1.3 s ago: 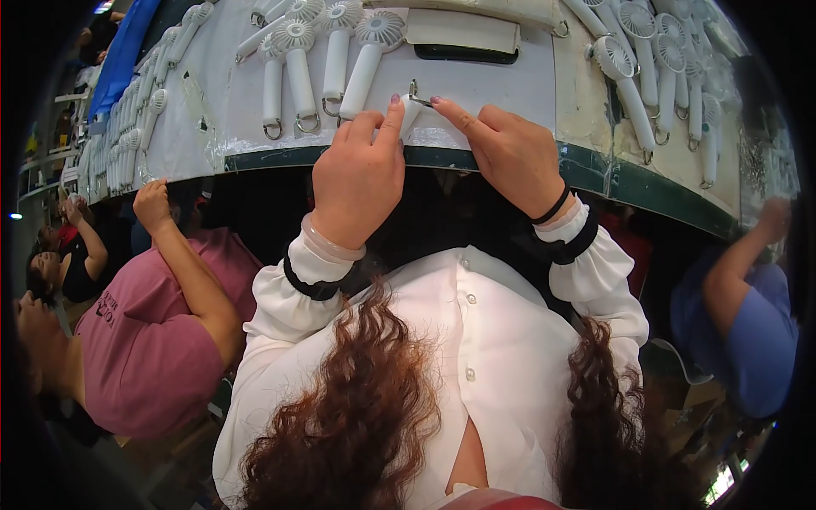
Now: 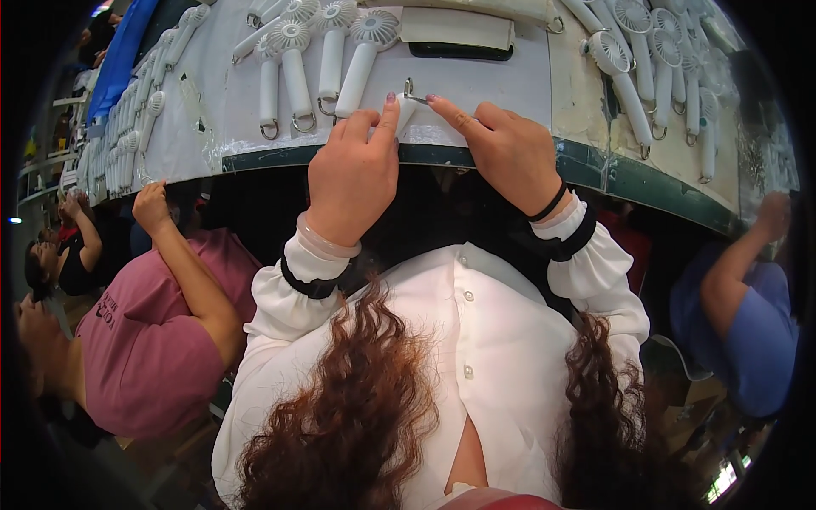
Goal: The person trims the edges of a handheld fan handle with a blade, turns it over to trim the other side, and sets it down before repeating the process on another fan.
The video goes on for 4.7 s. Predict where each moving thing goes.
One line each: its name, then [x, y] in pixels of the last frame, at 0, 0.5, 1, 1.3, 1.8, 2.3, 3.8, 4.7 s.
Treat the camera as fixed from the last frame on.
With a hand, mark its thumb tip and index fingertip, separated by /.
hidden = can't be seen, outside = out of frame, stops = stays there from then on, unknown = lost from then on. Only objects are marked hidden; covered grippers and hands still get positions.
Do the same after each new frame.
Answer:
white handheld fan: [402, 121] [402, 121] [403, 121] [401, 122] [397, 127] [404, 168] [374, 94] [423, 75]
slim metal utility knife: hidden [425, 103] [426, 104] [453, 114] [455, 95] [461, 63] [485, 50] [487, 51]

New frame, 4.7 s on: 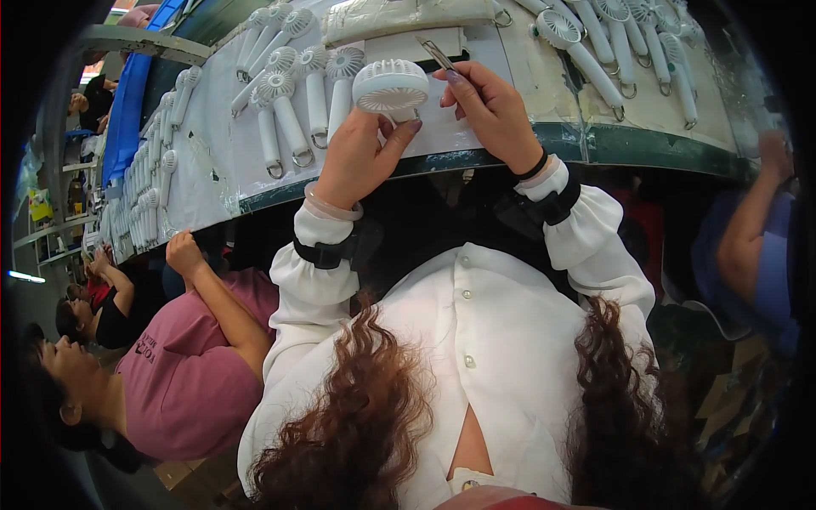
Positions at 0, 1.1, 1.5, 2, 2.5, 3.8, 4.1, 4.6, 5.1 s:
white handheld fan: [394, 97] [358, 114] [370, 84] [370, 71] [379, 89] [387, 91] [388, 93] [381, 91] [180, 161]
slim metal utility knife: [442, 61] [435, 63] [438, 65] [447, 51] [446, 51] [447, 53] [456, 57] [469, 63] hidden
left hand: [413, 127]/[399, 115] [409, 114]/[398, 102] [411, 86]/[406, 98] [411, 75]/[406, 86] [430, 97]/[415, 99] [426, 142]/[390, 101] [425, 162]/[375, 112] [425, 125]/[402, 103] [201, 158]/[198, 164]

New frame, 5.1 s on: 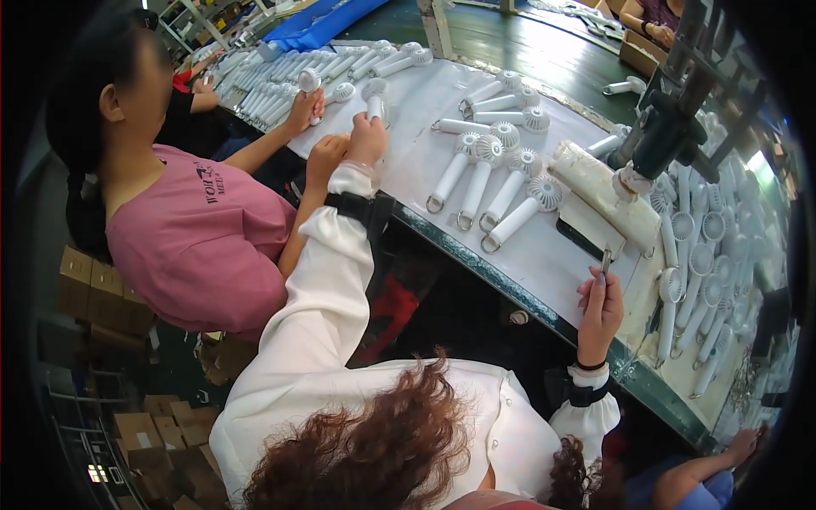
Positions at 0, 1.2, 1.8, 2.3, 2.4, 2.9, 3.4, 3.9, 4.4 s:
white handheld fan: [523, 213] [523, 213] [516, 207] [541, 217] [546, 235] [534, 244] [523, 255] [549, 229] [549, 233]
left hand: [376, 115]/[368, 115] [499, 188]/[496, 171] [512, 218]/[514, 198] [540, 234]/[550, 222] [542, 255]/[551, 245] [529, 272]/[535, 257] [538, 286]/[542, 264] [557, 259]/[544, 251] [559, 266]/[545, 258]

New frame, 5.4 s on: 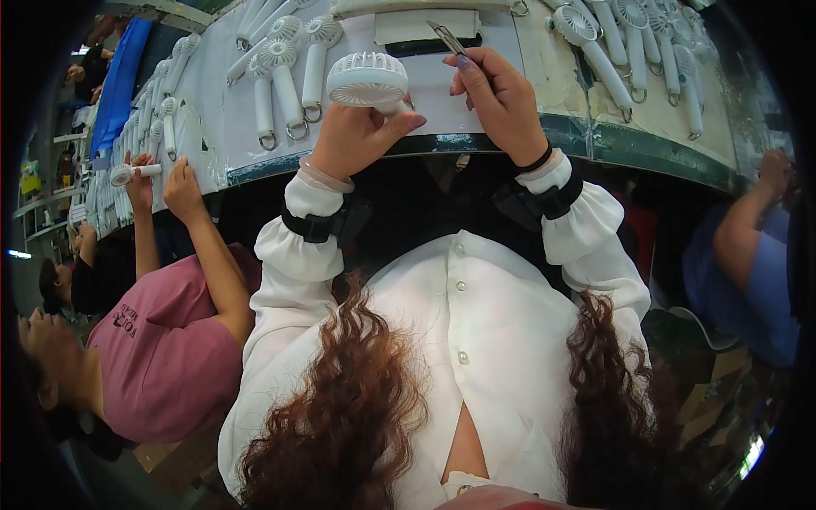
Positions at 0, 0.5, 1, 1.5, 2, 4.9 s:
white handheld fan: [375, 89] [375, 94] [375, 97] [382, 80] [388, 56] [396, 86]
left hand: [413, 118]/[400, 74] [402, 142]/[383, 91] [409, 144]/[378, 109] [422, 106]/[409, 95] [424, 76]/[404, 76] [428, 117]/[413, 96]

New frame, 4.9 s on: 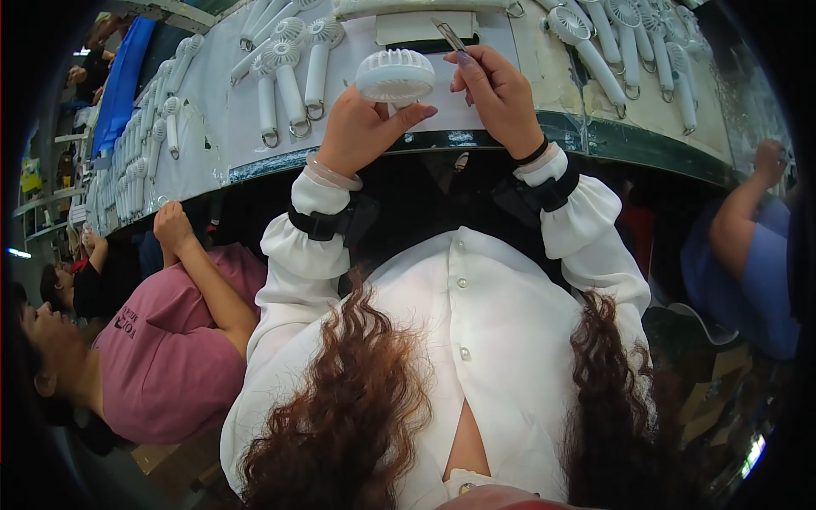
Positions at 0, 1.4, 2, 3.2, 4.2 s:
white handheld fan: [398, 84] [374, 143] [363, 146] [364, 147] hidden
slim metal utility knife: [453, 41] [418, 71] [413, 98] [414, 102] hidden
left hand: [429, 114]/[414, 95] [392, 147]/[372, 102] [371, 150]/[356, 102] [373, 152]/[358, 105] unknown
right hand: [463, 61]/[447, 59] [438, 82]/[421, 58] [437, 107]/[397, 91] [440, 114]/[399, 95] unknown

